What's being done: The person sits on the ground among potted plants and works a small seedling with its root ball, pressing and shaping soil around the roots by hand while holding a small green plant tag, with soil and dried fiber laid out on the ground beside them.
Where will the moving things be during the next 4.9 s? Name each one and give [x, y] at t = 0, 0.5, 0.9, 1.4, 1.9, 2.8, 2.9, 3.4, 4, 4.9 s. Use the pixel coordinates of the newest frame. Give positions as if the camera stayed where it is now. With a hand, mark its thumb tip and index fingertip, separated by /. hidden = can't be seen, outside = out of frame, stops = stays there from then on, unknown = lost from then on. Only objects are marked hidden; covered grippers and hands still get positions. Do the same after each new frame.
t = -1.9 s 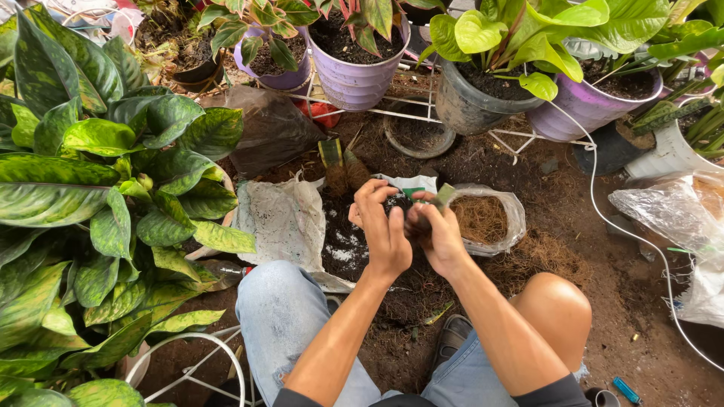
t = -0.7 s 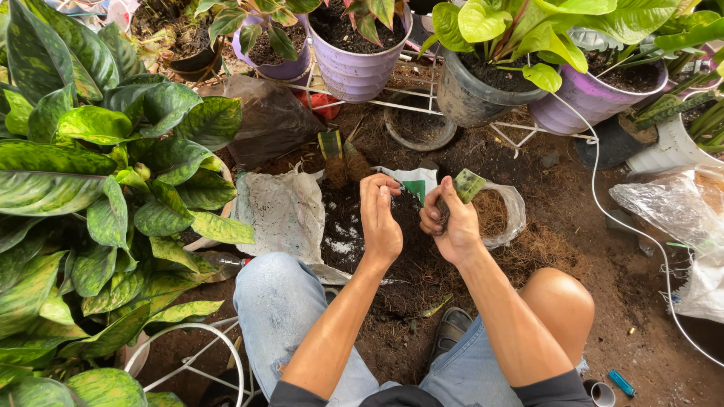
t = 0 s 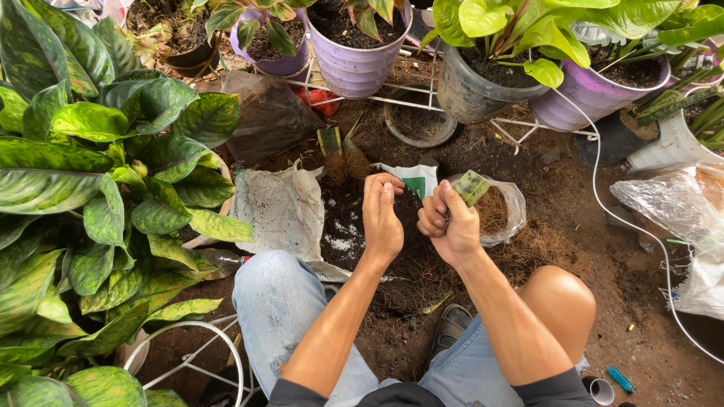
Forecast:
green leaf cutting with soil root ball: [459, 196] [452, 196] [433, 211] [424, 198] [400, 197] [405, 206] [405, 206] [409, 207] [407, 206] [394, 197]
left hand: [385, 185]/[400, 187] [390, 184]/[405, 191] [386, 186]/[402, 190] [403, 192]/[430, 202] [374, 185]/[410, 198] [380, 190]/[416, 217] [380, 191]/[414, 218] [383, 195]/[420, 213] [380, 193]/[415, 219] [355, 185]/[402, 207]
right hand: [447, 182]/[443, 209] [436, 188]/[421, 190] [413, 207]/[412, 211] [416, 197]/[423, 191] [408, 212]/[407, 197] [408, 214]/[393, 203] [406, 218]/[394, 202] [405, 215]/[391, 209] [404, 219]/[392, 209] [393, 221]/[396, 191]

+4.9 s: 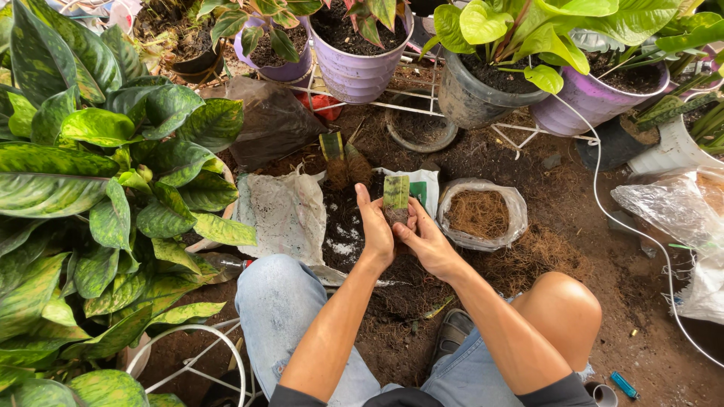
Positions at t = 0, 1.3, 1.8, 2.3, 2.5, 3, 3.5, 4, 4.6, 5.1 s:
green leaf cutting with soil root ball: [396, 201] [389, 193] [397, 187] [430, 196] [428, 199] [421, 199] [421, 203] [414, 196] [412, 195] [419, 194]
left hand: [357, 189]/[404, 211] [379, 190]/[392, 188] [411, 194]/[403, 192] [426, 205]/[431, 193] [416, 194]/[428, 196] [401, 191]/[412, 198] [399, 192]/[412, 197] [390, 187]/[407, 196] [390, 187]/[409, 203] [407, 191]/[416, 199]
right hand: [395, 225]/[398, 196] [402, 210]/[407, 191] [417, 200]/[407, 192] [433, 193]/[417, 190] [433, 195]/[418, 189] [428, 205]/[402, 196] [415, 212]/[401, 205] [407, 210]/[396, 204] [405, 213]/[396, 209] [413, 210]/[401, 201]

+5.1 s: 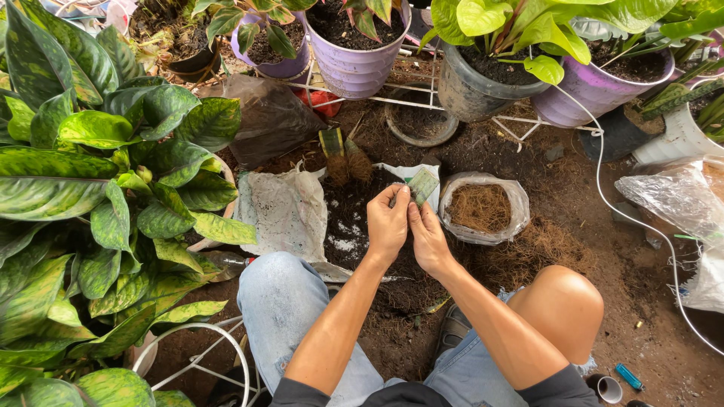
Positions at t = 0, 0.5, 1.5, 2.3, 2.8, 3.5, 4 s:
green leaf cutting with soil root ball: [419, 190] [418, 189] [433, 205] [436, 205] [440, 207] [427, 200] [415, 195]
left hand: [407, 187]/[416, 195] [400, 185]/[414, 199] [405, 192]/[419, 201] [408, 195]/[425, 202] [413, 196]/[425, 207] [395, 189]/[422, 202] [387, 186]/[409, 203]

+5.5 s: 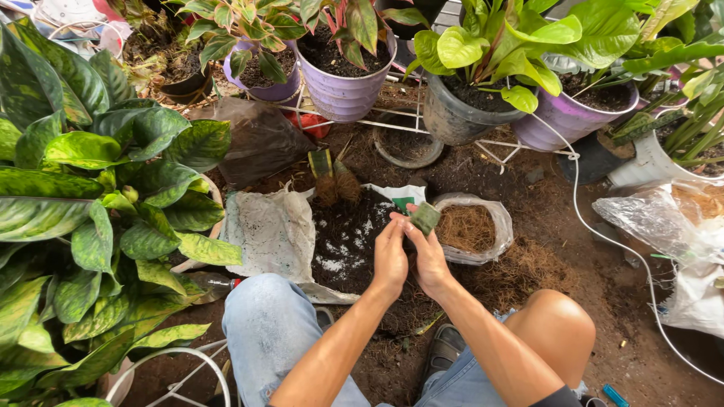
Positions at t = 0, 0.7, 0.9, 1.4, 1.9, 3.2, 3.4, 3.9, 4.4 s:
green leaf cutting with soil root ball: [422, 222] [420, 220] [418, 219] [426, 219] [424, 219] [420, 244] [415, 248] stops
left hand: [400, 222]/[417, 225] [400, 222]/[410, 222] [402, 218]/[413, 216] [401, 216]/[407, 212] [410, 221]/[408, 220] [399, 232]/[404, 243] [397, 229]/[403, 244] [398, 232]/[401, 238] [399, 235]/[405, 249]
right hand: [409, 224]/[407, 206] [407, 224]/[396, 220] [406, 225]/[393, 222] [411, 221]/[405, 225] [418, 220]/[406, 215] [415, 239]/[404, 234] [407, 244]/[395, 235] [403, 245]/[392, 240] [403, 246]/[390, 243]

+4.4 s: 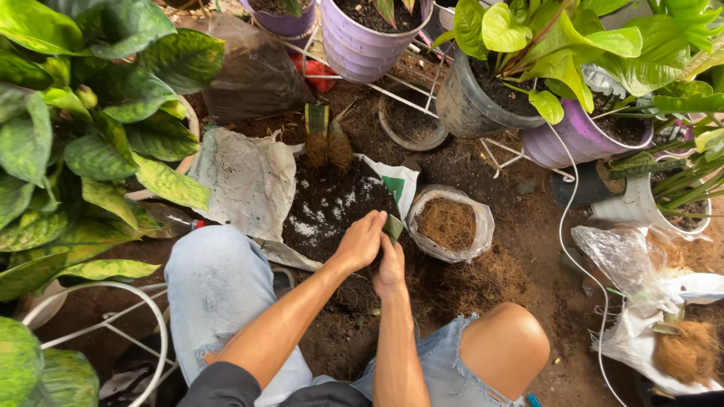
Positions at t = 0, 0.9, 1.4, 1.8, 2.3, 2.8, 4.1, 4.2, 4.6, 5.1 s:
green leaf cutting with soil root ball: [390, 231] [429, 212] [408, 218] [412, 207] [404, 211] [344, 184] [346, 186] stops
left hand: [380, 214]/[382, 230] [377, 188]/[397, 207] [380, 200]/[401, 207] [393, 206]/[403, 203] [408, 220]/[411, 221] [353, 186]/[357, 188] [351, 193]/[354, 197] stops
right hand: [382, 226]/[369, 220] [421, 200]/[412, 219] [397, 209]/[387, 210] [405, 206]/[398, 203] [429, 205]/[400, 196] [381, 204]/[377, 200] [358, 245]/[366, 212] [359, 245]/[367, 215] [354, 244]/[360, 214] [362, 248]/[356, 235]

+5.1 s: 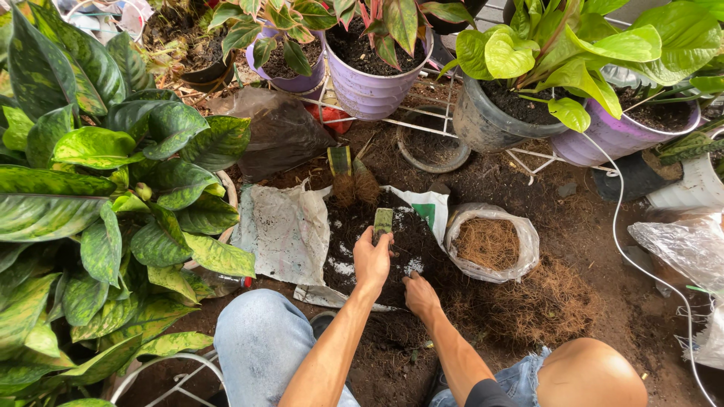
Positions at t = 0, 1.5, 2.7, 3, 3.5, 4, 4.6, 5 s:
green leaf cutting with soil root ball: [384, 226] [390, 218] [416, 236] stops
handful of dark soil: hidden [465, 251] [431, 258] [427, 259] [428, 261] [425, 259] stops
left hand: [389, 234]/[392, 236] [391, 228]/[399, 224] [400, 238]/[421, 240] [398, 237]/[420, 240] [400, 238]/[422, 240] [402, 238]/[423, 242] [401, 235]/[417, 233] [402, 236]/[406, 231]
right hand: [404, 282]/[396, 269] [475, 228]/[462, 236] [427, 262]/[423, 251] [435, 267]/[421, 244] [435, 269]/[418, 243] [433, 263]/[422, 238] [421, 260]/[420, 242] [422, 263]/[420, 245]

